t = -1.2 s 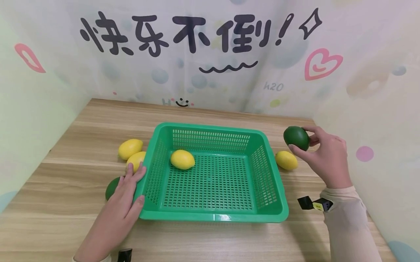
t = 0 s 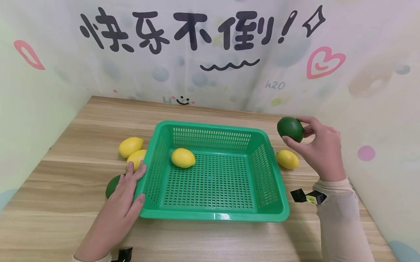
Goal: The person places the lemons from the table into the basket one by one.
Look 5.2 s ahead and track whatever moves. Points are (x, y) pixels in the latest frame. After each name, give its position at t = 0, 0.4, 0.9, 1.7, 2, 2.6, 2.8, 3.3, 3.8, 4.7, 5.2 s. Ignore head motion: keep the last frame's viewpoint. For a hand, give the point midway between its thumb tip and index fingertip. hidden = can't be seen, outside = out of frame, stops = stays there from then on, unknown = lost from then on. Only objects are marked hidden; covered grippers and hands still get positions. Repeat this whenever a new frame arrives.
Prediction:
dark green lemon: (290, 130) (288, 127) (285, 125) (277, 124) (273, 124) (265, 123) (262, 124) (254, 124) (248, 125) (240, 125) (229, 128)
right hand: (289, 130) (287, 127) (284, 126) (277, 125) (272, 123) (264, 123) (260, 123) (252, 124) (247, 126) (239, 125) (227, 127)

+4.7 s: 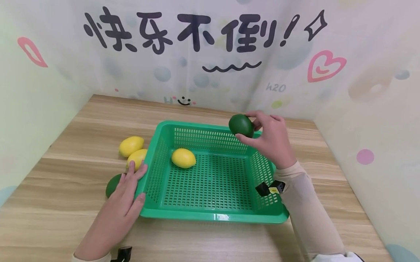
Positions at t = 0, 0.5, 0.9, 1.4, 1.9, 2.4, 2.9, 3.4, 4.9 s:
dark green lemon: (241, 127) (230, 129) (224, 133) (219, 136) (214, 142) (212, 148) (209, 152) (208, 154) (207, 160)
right hand: (240, 126) (229, 128) (222, 133) (217, 137) (212, 142) (209, 147) (206, 152) (205, 154) (219, 143)

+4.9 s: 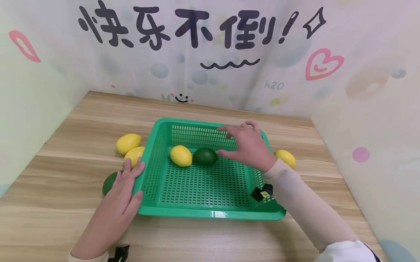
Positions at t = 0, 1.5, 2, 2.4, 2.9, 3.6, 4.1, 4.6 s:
yellow lemon: (285, 159) (285, 159) (285, 159) (285, 159) (284, 158) (285, 158) (288, 155) (288, 151)
right hand: (217, 141) (282, 148) (284, 154) (282, 157) (284, 158) (284, 159) (288, 155) (288, 151)

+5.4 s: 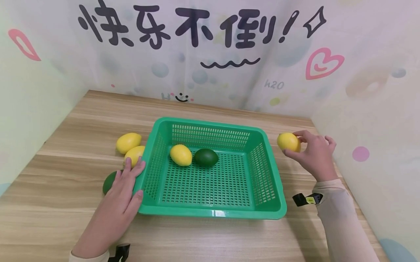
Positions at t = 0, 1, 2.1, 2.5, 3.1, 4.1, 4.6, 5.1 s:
yellow lemon: (289, 143) (280, 133) (277, 128) (274, 127) (269, 126) (250, 130) (244, 133) (240, 136)
right hand: (288, 143) (279, 133) (275, 128) (272, 127) (267, 126) (248, 129) (242, 133) (238, 137)

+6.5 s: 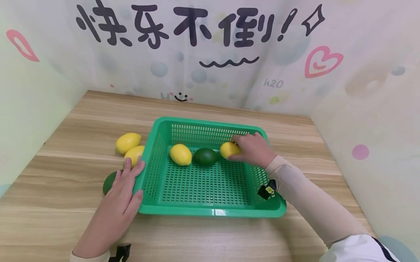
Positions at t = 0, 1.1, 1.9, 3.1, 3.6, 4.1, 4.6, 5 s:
yellow lemon: (231, 151) (229, 160) stops
dark green lemon: (112, 183) (112, 183) (112, 183) (117, 183) (115, 182) (109, 176) (110, 170) (113, 160)
left hand: (143, 175) (143, 174) (144, 174) (120, 183) (119, 182) (111, 178) (112, 171) (115, 161)
right hand: (229, 152) (263, 135) (270, 165) stops

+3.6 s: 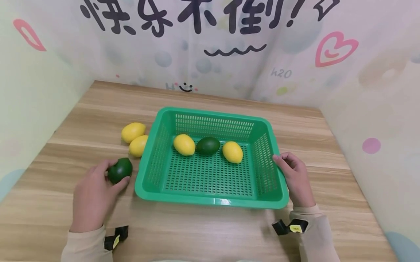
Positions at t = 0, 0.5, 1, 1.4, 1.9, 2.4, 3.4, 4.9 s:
dark green lemon: (119, 171) (113, 165) (114, 159) (115, 149) (118, 139) (129, 132) (155, 127) (201, 133)
left hand: (123, 172) (115, 167) (116, 160) (118, 150) (121, 140) (131, 133) (158, 129) (203, 135)

